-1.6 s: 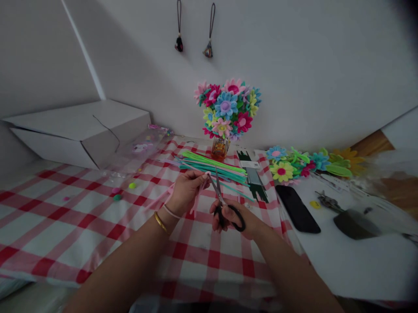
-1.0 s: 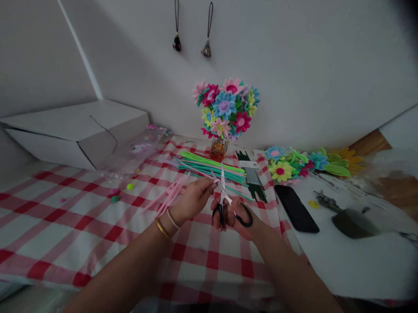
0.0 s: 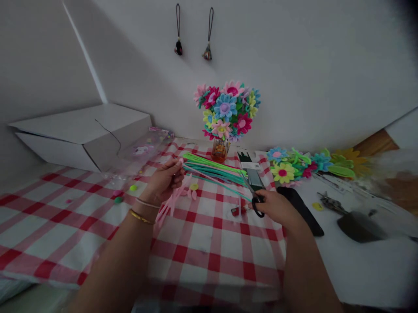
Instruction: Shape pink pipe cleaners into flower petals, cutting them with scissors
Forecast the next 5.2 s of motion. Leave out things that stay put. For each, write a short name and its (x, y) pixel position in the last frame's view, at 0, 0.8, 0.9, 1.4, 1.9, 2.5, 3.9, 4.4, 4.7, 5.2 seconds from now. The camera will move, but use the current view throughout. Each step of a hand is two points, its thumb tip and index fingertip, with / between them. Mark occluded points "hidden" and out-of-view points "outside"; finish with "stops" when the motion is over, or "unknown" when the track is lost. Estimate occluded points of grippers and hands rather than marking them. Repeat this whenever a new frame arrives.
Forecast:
pink pipe cleaner piece: (181, 163) (204, 198) (207, 198) (220, 199) (216, 198) (216, 197) (218, 195) (217, 195) (217, 199) (213, 202)
pink pipe cleaner piece: (180, 164) (203, 203) (203, 203) (191, 184) (180, 187) stops
left hand: (186, 164)/(184, 164) (206, 178)/(209, 180) (208, 179)/(211, 181) (197, 175)/(199, 173) (219, 193)/(220, 198) (220, 193)/(219, 196) (217, 194)/(219, 194) stops
right hand: (253, 204)/(255, 201) (207, 187)/(206, 188) (206, 188)/(208, 191) (221, 181)/(220, 181) (231, 177)/(228, 177) (231, 177)/(233, 177) (218, 189)/(219, 193) (219, 189)/(219, 192) (223, 192)/(224, 195) (219, 192)/(219, 195)

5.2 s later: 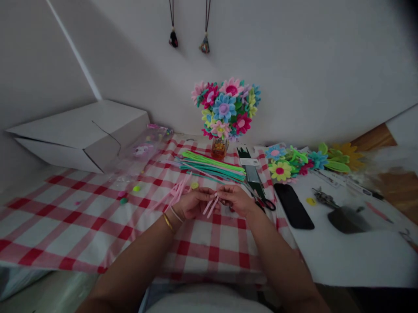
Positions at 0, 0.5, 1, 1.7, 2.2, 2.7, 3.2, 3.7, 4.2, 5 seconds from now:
pink pipe cleaner piece: (213, 203) (209, 202) (210, 202) (211, 199) (214, 199) (211, 198) (209, 202) (214, 196) (214, 191) (214, 183)
left hand: (215, 197)/(217, 196) (215, 195)/(217, 195) (216, 195)/(218, 196) (215, 197)/(217, 197) (217, 197)/(221, 196) (213, 195)/(215, 196) (213, 198)/(215, 200) (213, 198)/(215, 201) (211, 191)/(211, 193) (213, 187)/(214, 187)
right hand: (218, 194)/(218, 196) (217, 194)/(214, 192) (217, 195)/(216, 194) (219, 194)/(218, 192) (221, 191)/(222, 188) (220, 193)/(217, 191) (218, 196)/(214, 196) (216, 195)/(216, 196) (217, 191)/(217, 192) (217, 189)/(216, 190)

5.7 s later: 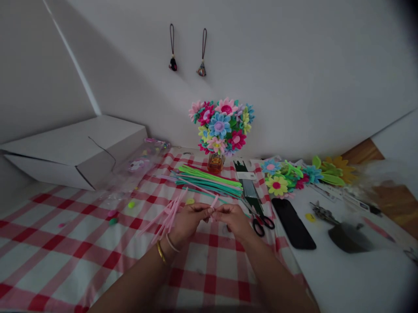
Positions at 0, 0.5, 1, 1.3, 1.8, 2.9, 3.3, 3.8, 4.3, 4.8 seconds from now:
pink pipe cleaner piece: (214, 203) (214, 207) (207, 206) (210, 205) (209, 213) (211, 215) (207, 211) (211, 211) (210, 216) (207, 204)
left hand: (214, 210)/(215, 211) (213, 209)/(213, 215) (208, 203)/(207, 202) (211, 207)/(211, 208) (211, 213)/(211, 217) (212, 216)/(213, 220) (209, 213)/(208, 214) (211, 214)/(213, 215) (211, 216)/(211, 218) (205, 203)/(207, 205)
right hand: (213, 213)/(215, 216) (220, 206)/(218, 206) (211, 207)/(210, 209) (214, 208)/(215, 209) (213, 216)/(206, 215) (213, 215)/(215, 222) (212, 216)/(210, 219) (213, 211)/(215, 220) (213, 217)/(214, 225) (216, 205)/(213, 207)

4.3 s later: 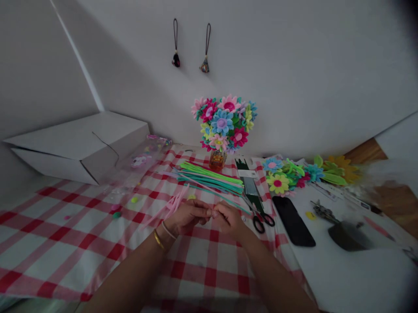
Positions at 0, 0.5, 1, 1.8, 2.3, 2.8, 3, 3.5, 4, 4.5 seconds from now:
pink pipe cleaner piece: (212, 211) (209, 200) stops
left hand: (212, 212)/(213, 213) (207, 199)/(209, 200) stops
right hand: (214, 212)/(215, 220) (218, 200)/(215, 203) (214, 204)/(214, 205) (213, 204)/(213, 206) (213, 204)/(213, 206) (214, 203)/(212, 204) (214, 202)/(212, 204) (214, 206)/(209, 205) (213, 205)/(211, 210) (211, 207)/(211, 208)

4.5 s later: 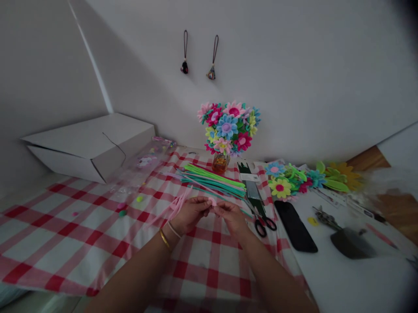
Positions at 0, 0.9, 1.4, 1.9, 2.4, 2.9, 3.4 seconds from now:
pink pipe cleaner piece: (213, 203) (213, 204) (215, 200) (186, 204) (186, 204) hidden hidden
pink pipe cleaner piece: (181, 201) (181, 201) (181, 201) (177, 211) (178, 206) (206, 216) (212, 220)
left hand: (212, 202)/(214, 204) (217, 207)/(215, 206) (189, 190)/(184, 194) (177, 206)/(176, 207) (181, 202)/(183, 200) (208, 212)/(211, 212) (212, 218)/(212, 221)
right hand: (215, 208)/(215, 210) (216, 211)/(217, 210) (218, 204)/(217, 203) (220, 203)/(219, 200) (218, 206)/(216, 204) (217, 207)/(217, 210) (222, 205)/(223, 206)

